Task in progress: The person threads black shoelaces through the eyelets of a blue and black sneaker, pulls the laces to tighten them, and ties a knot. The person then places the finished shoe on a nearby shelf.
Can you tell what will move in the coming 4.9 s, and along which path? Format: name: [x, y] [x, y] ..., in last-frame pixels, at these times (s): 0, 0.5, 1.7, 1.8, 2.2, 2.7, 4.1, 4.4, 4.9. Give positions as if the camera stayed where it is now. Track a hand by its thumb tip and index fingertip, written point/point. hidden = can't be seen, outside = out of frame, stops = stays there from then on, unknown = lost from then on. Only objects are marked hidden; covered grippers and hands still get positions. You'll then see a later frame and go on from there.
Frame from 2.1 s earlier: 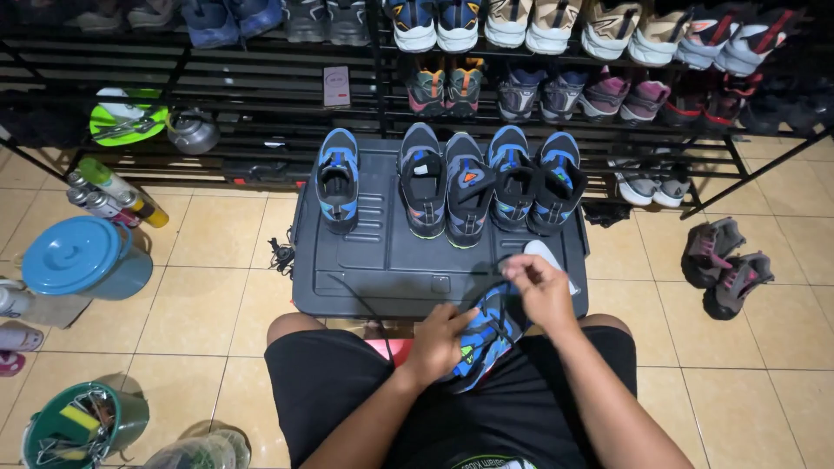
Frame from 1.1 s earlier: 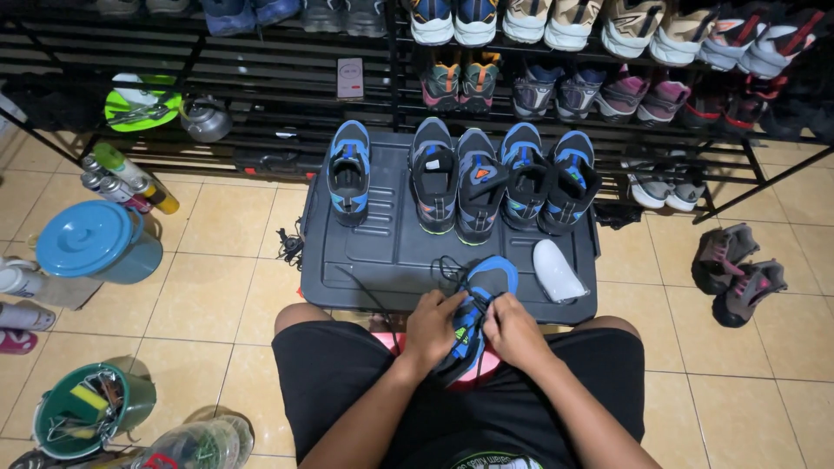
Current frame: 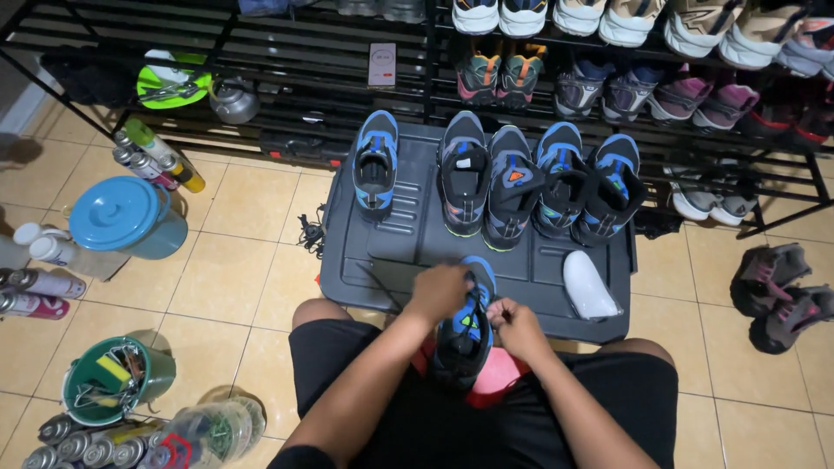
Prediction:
black shoelace: [474, 294] [472, 299] [480, 296] [481, 297] [484, 294] [481, 298] [493, 305] [486, 297] [480, 290]
left hand: [469, 286]/[467, 277] [474, 276]/[473, 284] [469, 285]/[472, 282] [468, 287]/[472, 284] [465, 287]/[468, 290] [471, 287]/[470, 291] [467, 316]/[459, 320] [455, 269]/[454, 294] [355, 211]/[336, 208]
right hand: [488, 314]/[488, 315] [494, 315]/[495, 319] [519, 322]/[530, 316] [524, 321]/[536, 311] [502, 305]/[502, 285] [491, 305]/[490, 300] [551, 304]/[554, 320] [679, 339]/[680, 357] outside

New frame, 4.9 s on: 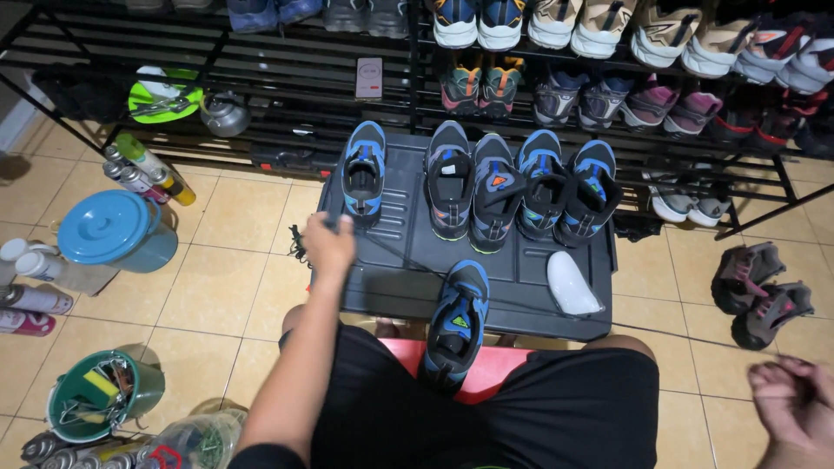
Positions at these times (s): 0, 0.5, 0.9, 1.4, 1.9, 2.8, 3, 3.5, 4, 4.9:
blue and black sneaker: [457, 323] [471, 318] [480, 326] [483, 326] [485, 327] [469, 330] [468, 331] [466, 334] [477, 327] [479, 330]
black shoelace: [467, 292] [476, 299] [479, 302] [482, 301] [482, 300] [440, 296] [438, 298] [456, 292] [458, 286] [470, 293]
left hand: [344, 218]/[325, 216] [481, 335]/[472, 328] [487, 338]/[488, 319] [491, 344]/[488, 322] [485, 324]/[491, 318] [343, 280]/[351, 269] [263, 285]/[264, 278] [436, 291]/[433, 282] [481, 331]/[474, 324] [478, 347]/[474, 348]
right hand: [808, 370]/[812, 375] [521, 295]/[522, 297] [497, 327]/[496, 317] [500, 321]/[498, 325] [492, 321]/[491, 324] [493, 326]/[501, 313] [490, 325]/[498, 313] [497, 320]/[497, 318] [502, 306]/[504, 305] [498, 307]/[502, 301]

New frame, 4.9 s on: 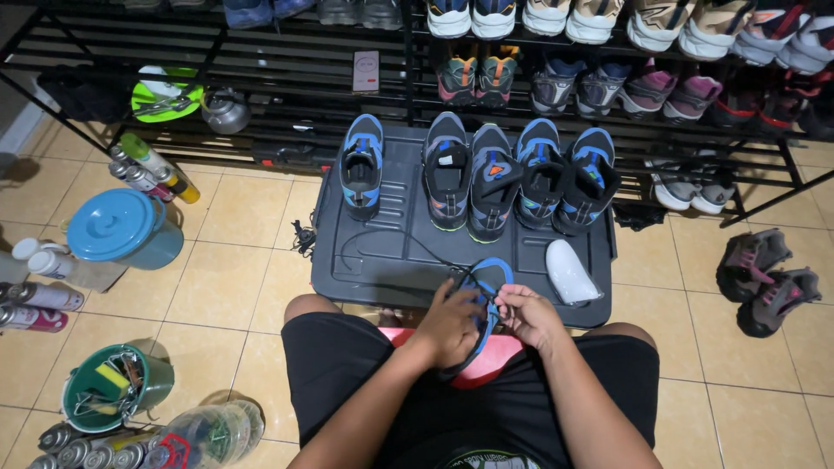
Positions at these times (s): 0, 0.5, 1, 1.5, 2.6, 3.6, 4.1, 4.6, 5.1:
blue and black sneaker: [480, 317] [473, 315] [468, 314] [470, 311] [473, 305] [472, 300] [473, 306] stops
black shoelace: [472, 281] [475, 285] [474, 281] [465, 273] [496, 325] [485, 303] [579, 296] [597, 331] [485, 305]
left hand: [479, 334]/[475, 335] [475, 385]/[469, 395] [438, 361]/[421, 373] [456, 300]/[452, 302] [452, 301]/[462, 282] [461, 300]/[463, 281] [465, 305]/[469, 284] [460, 304]/[472, 282] [458, 310]/[472, 298]
right hand: [501, 295]/[504, 289] [502, 296]/[504, 286] [491, 285]/[493, 283] [480, 281]/[483, 283] [614, 315]/[604, 317] [490, 314]/[506, 311] [697, 301]/[702, 303] outside [496, 300]/[494, 292]

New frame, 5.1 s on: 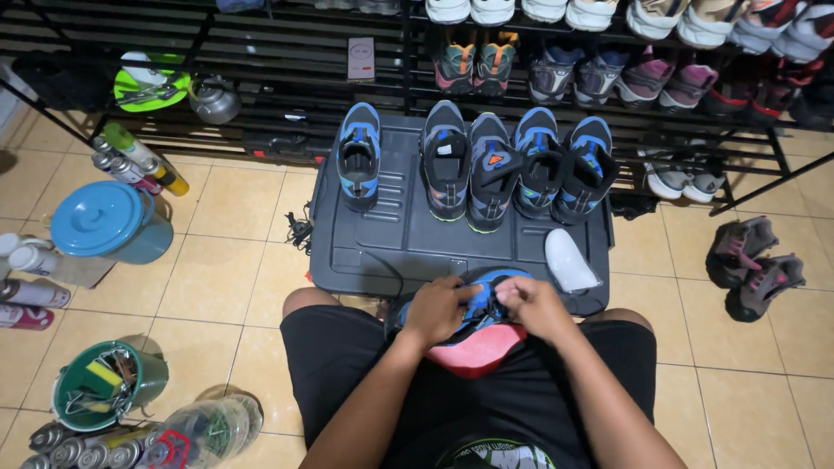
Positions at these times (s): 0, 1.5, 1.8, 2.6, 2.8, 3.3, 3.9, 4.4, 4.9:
black shoelace: [490, 300] [480, 293] [477, 295] [554, 311] [510, 303] [473, 284] [476, 285] [480, 288] [474, 287]
left hand: [465, 307]/[478, 294] [462, 295]/[473, 278] [458, 298]/[473, 286] [444, 285]/[457, 271] [447, 287]/[461, 272] [446, 296]/[462, 278] [442, 290]/[454, 275] [465, 289]/[471, 276] [460, 292]/[465, 282]
right hand: [502, 294]/[499, 287] [478, 298]/[489, 302] [475, 303]/[480, 310] [829, 373]/outside [712, 361]/[728, 360] [479, 301]/[483, 300] [491, 308]/[492, 310] [494, 303]/[485, 300] [484, 289]/[486, 291]

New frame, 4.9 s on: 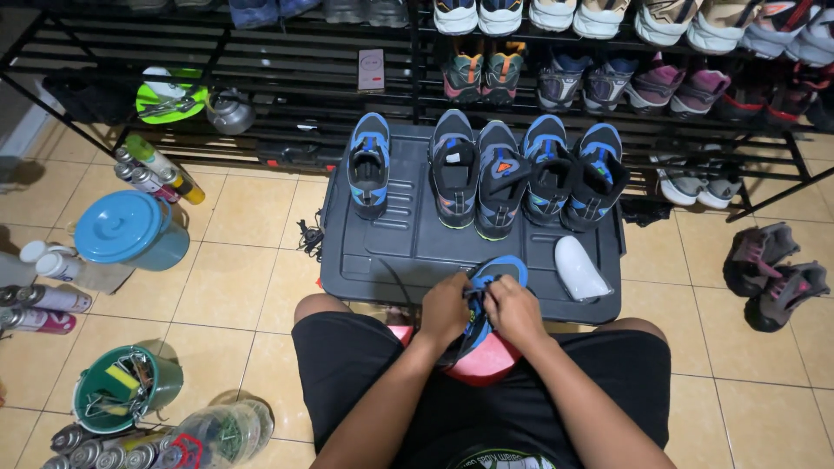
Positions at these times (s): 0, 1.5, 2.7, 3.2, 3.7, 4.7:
blue and black sneaker: [477, 310] [470, 316] [470, 318] [470, 314] [476, 309] [494, 292]
black shoelace: [477, 293] [483, 291] [481, 291] [472, 292] [481, 292] [529, 289]
left hand: [463, 298]/[468, 288] [479, 280]/[473, 277] [474, 299]/[475, 287] [458, 288]/[450, 293] [483, 314]/[473, 305] [476, 316]/[472, 287]
right hand: [488, 295]/[490, 297] [483, 298]/[490, 298] [490, 302]/[489, 303] [492, 307]/[496, 300] [490, 304]/[500, 314] [609, 310]/[595, 310]

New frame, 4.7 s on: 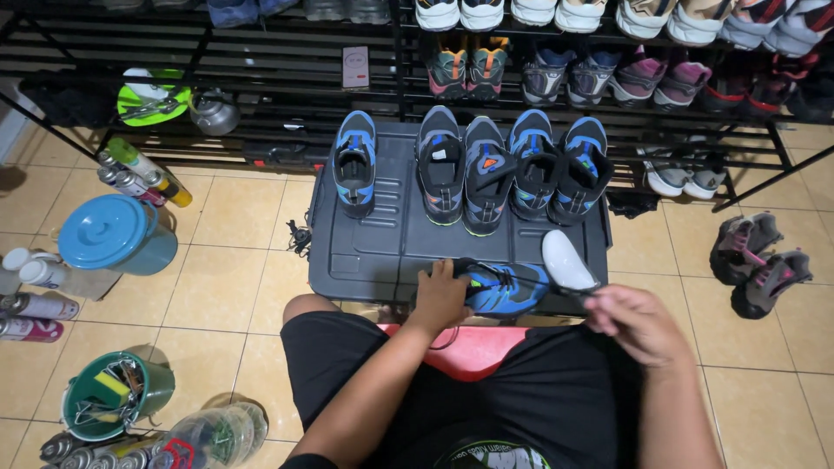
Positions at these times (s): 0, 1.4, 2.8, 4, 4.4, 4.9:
blue and black sneaker: [490, 288] [494, 289] [487, 316] [488, 320] [491, 325] [482, 325]
black shoelace: [524, 284] [535, 295] [497, 296] [493, 298] [492, 301] [445, 292]
left hand: [472, 313]/[467, 284] [488, 299]/[489, 287] [494, 319]/[490, 299] [488, 309]/[491, 304] [496, 313]/[494, 317] [360, 271]/[362, 265]
right hand: [603, 303]/[590, 304] [600, 300]/[600, 282] [510, 309]/[504, 307] [497, 313]/[496, 317] [494, 318]/[495, 311] [495, 330]/[499, 318]

